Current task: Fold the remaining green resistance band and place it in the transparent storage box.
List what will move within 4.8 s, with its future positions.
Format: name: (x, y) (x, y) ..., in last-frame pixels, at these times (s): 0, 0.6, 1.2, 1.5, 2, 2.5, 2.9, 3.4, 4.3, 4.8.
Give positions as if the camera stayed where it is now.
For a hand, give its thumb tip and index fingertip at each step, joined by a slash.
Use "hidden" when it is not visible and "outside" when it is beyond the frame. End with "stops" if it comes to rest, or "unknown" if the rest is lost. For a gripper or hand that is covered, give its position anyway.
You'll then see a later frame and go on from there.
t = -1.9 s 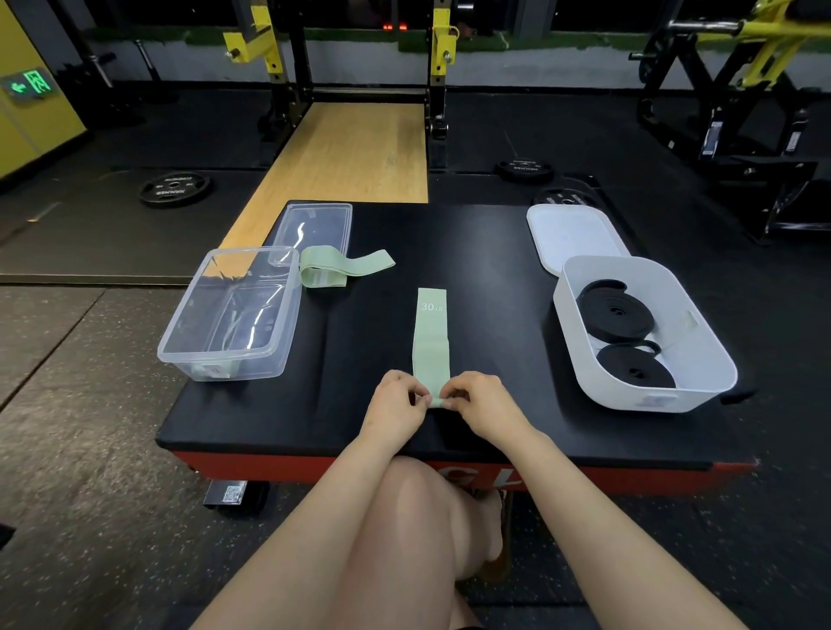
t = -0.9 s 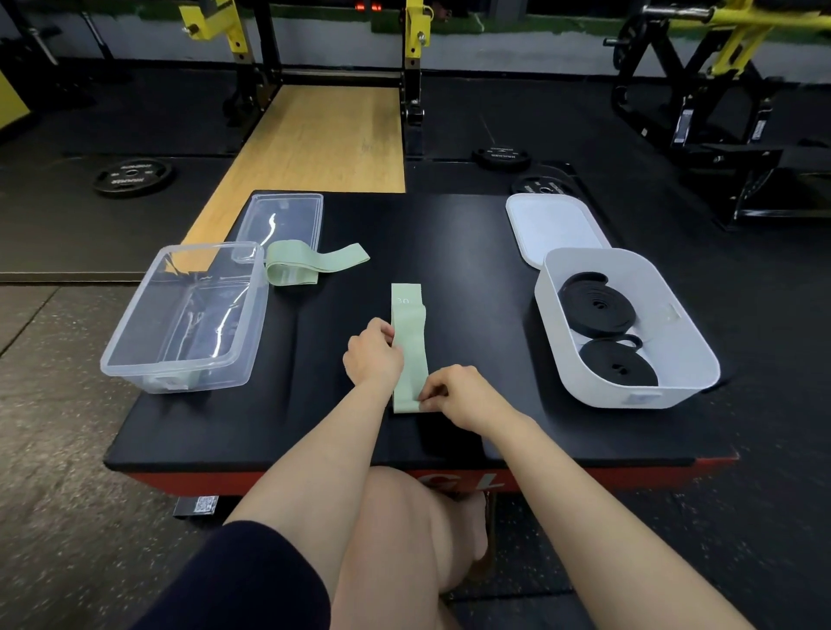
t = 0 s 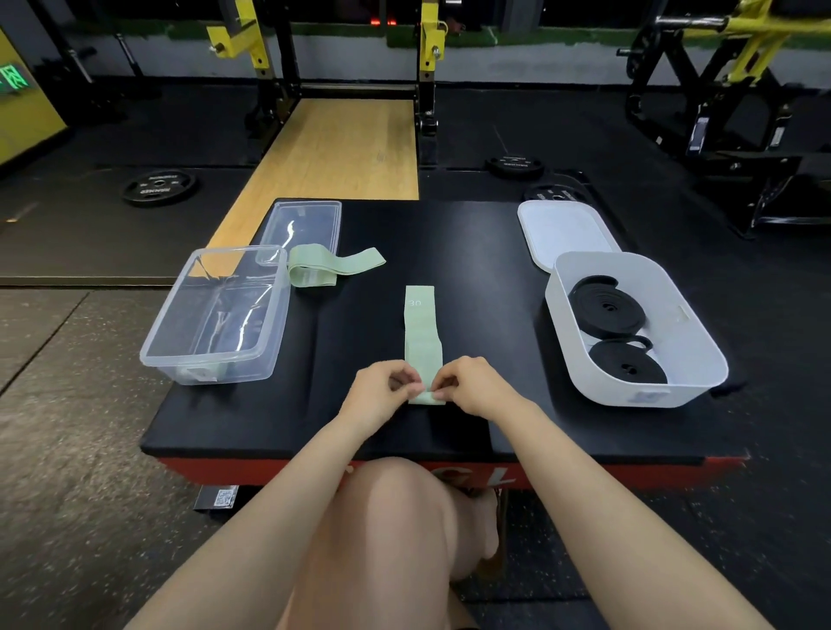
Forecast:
left hand: (422, 386)/(419, 384) (410, 389)/(416, 393) (423, 383)/(422, 370) (418, 380)/(420, 370) (426, 386)/(423, 379) (424, 393)/(415, 368) (424, 393)/(404, 360) (406, 374)/(397, 361) (430, 395)/(426, 384) (416, 367)/(415, 369)
right hand: (436, 393)/(432, 391) (440, 383)/(434, 385) (437, 377)/(434, 375) (437, 371)/(434, 369) (439, 386)/(432, 380) (435, 394)/(432, 388) (434, 392)/(433, 389) (434, 389)/(433, 390) (434, 380)/(432, 380) (434, 379)/(433, 365)

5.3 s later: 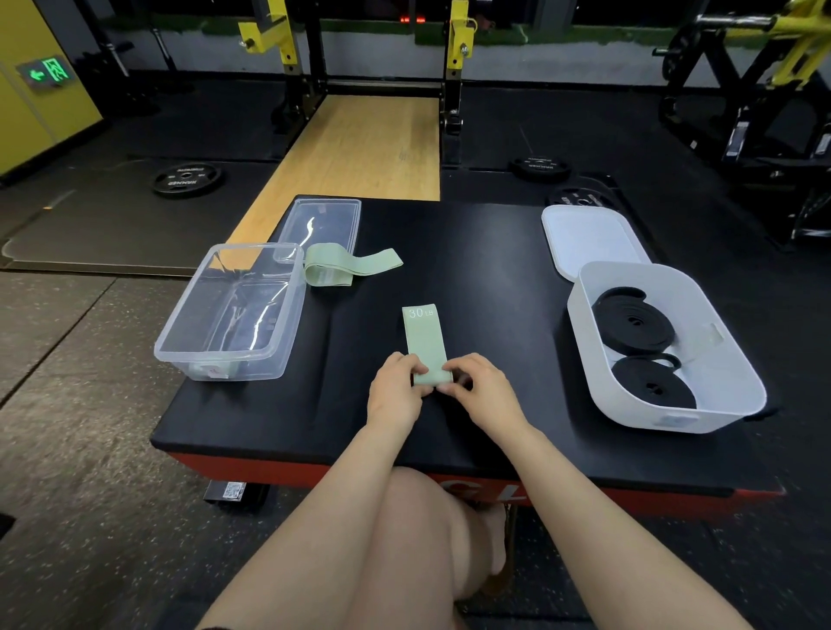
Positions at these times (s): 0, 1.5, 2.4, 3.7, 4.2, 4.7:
light green resistance band: (426, 348) (438, 371) (435, 358) (434, 333) (433, 324) (432, 318)
left hand: (424, 385)/(422, 371) (430, 378)/(433, 379) (428, 363)/(430, 355) (426, 346)/(421, 337) (428, 327)/(421, 306) (429, 333)/(428, 320)
right hand: (442, 382)/(442, 366) (448, 393)/(447, 379) (448, 372)/(444, 355) (447, 340)/(448, 330) (445, 335)/(445, 323) (445, 334)/(448, 331)

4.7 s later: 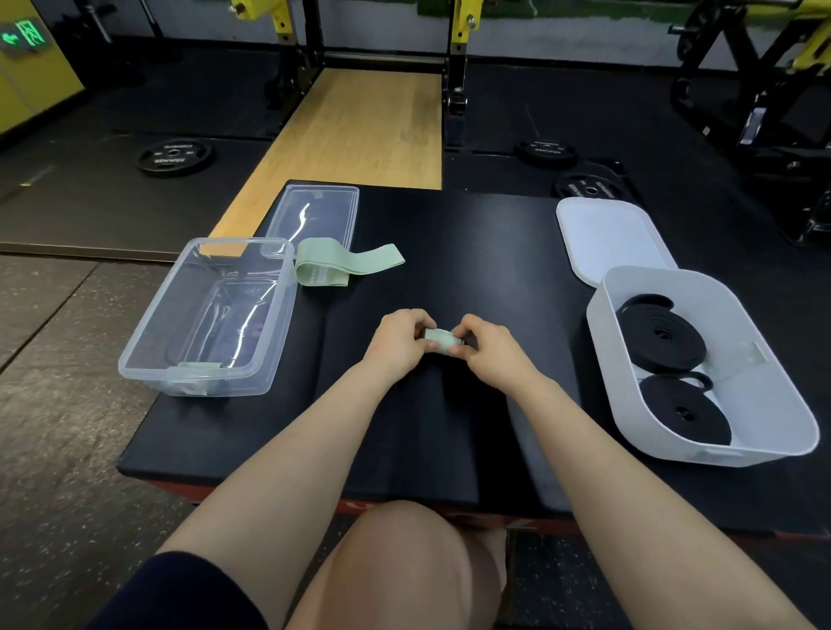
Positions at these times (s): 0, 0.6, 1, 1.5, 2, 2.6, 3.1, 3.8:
light green resistance band: (441, 339) (265, 303) (201, 336) (211, 380) (217, 381) (221, 372) stops
light green resistance band: (339, 261) (339, 261) (339, 261) (339, 261) (339, 261) (355, 261) (348, 265) (378, 263)
left hand: (434, 344)/(433, 329) (283, 309)/(276, 292) (218, 346)/(219, 329) (216, 365)/(233, 369) (214, 372)/(248, 356) (318, 254)/(324, 249) (374, 274)/(374, 270) (372, 254)/(381, 252)
right hand: (452, 346)/(456, 343) (295, 310)/(292, 290) (232, 335)/(240, 329) (240, 349)/(243, 348) (231, 305)/(237, 305) (364, 267)/(363, 270) (398, 257)/(407, 256) (373, 249)/(375, 247)

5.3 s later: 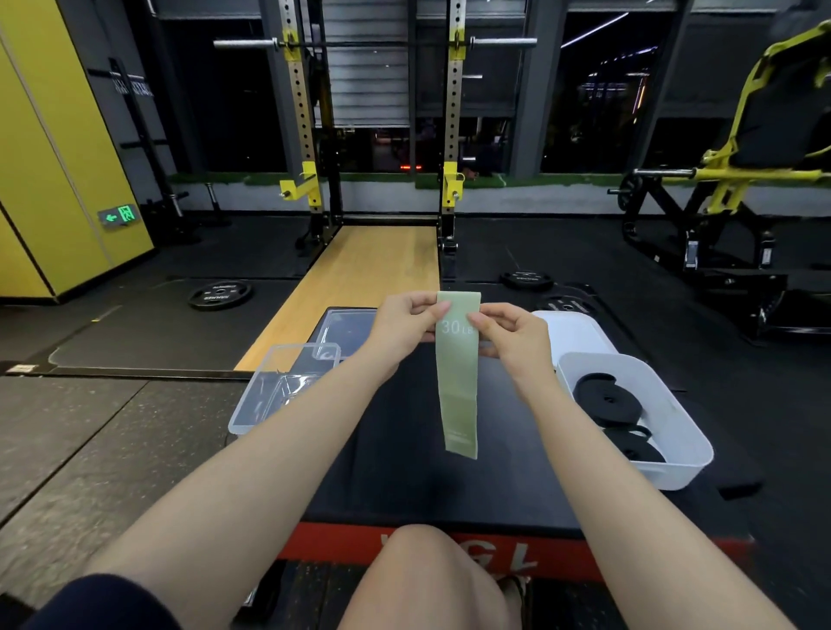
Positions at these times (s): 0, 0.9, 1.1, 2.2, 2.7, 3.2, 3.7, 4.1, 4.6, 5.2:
light green resistance band: (457, 377) (444, 386) (445, 393) (448, 406) (448, 404) (448, 404) (449, 404) (450, 405) (456, 432) (456, 436)
left hand: (447, 302)/(452, 300) (431, 324)/(433, 322) (432, 330)/(436, 328) (439, 404)/(441, 384) (449, 459)/(449, 440) (441, 462)/(449, 463) (429, 462)/(441, 460) (435, 460)/(441, 460) (435, 484)/(446, 484) (434, 484)/(448, 483)
right hand: (471, 315)/(472, 311) (453, 340)/(452, 337) (454, 347)/(452, 344) (459, 402)/(458, 391) (457, 460)/(456, 446) (473, 457)/(467, 461) (469, 459)/(464, 458) (469, 457)/(466, 464) (476, 483)/(471, 486) (474, 486)/(468, 489)

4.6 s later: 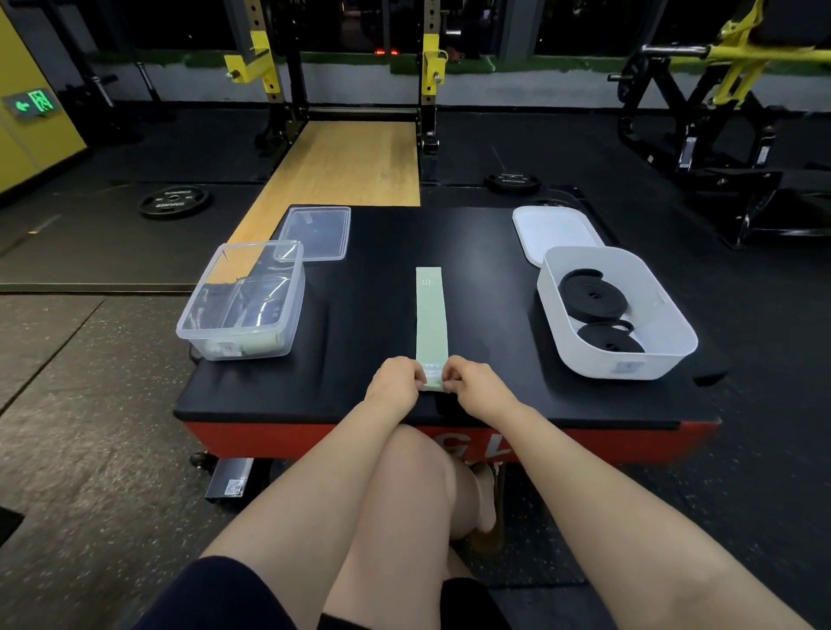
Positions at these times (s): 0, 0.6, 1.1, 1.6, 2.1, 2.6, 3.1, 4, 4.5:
left hand: (410, 382)/(421, 382) (409, 382)/(423, 380) (418, 383)/(427, 379) (420, 373)/(427, 375) (420, 371)/(427, 370) (419, 378)/(421, 369) (422, 380)/(424, 371) (422, 373)/(423, 363) (424, 369)/(423, 362)
right hand: (452, 379)/(447, 383) (450, 383)/(444, 386) (449, 378)/(443, 378) (440, 376)/(438, 374) (443, 368)/(437, 371) (441, 369)/(442, 371) (441, 378)/(439, 371) (439, 370)/(439, 375) (439, 368)/(438, 371)

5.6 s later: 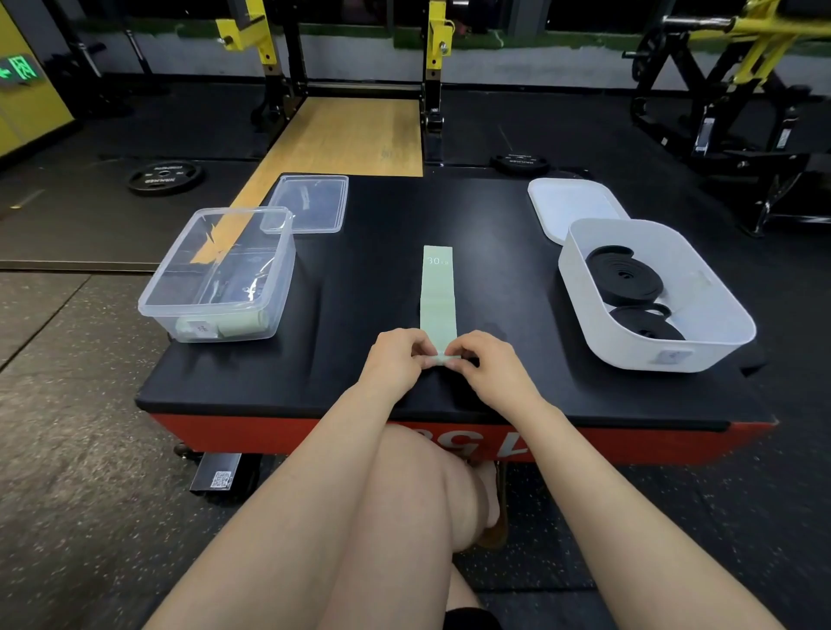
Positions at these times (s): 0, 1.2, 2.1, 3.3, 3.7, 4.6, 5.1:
light green resistance band: (438, 307) (432, 313) (433, 309) (433, 306) (426, 321) stops
left hand: (432, 358)/(434, 355) (436, 361)/(434, 356) (430, 354)/(433, 345) (424, 348)/(430, 338) (429, 365)/(432, 354) stops
right hand: (448, 358)/(445, 354) (449, 356)/(446, 357) (448, 345)/(444, 342) (450, 348)/(446, 333) (451, 360)/(444, 351) (448, 358)/(440, 355) (448, 355)/(441, 360)

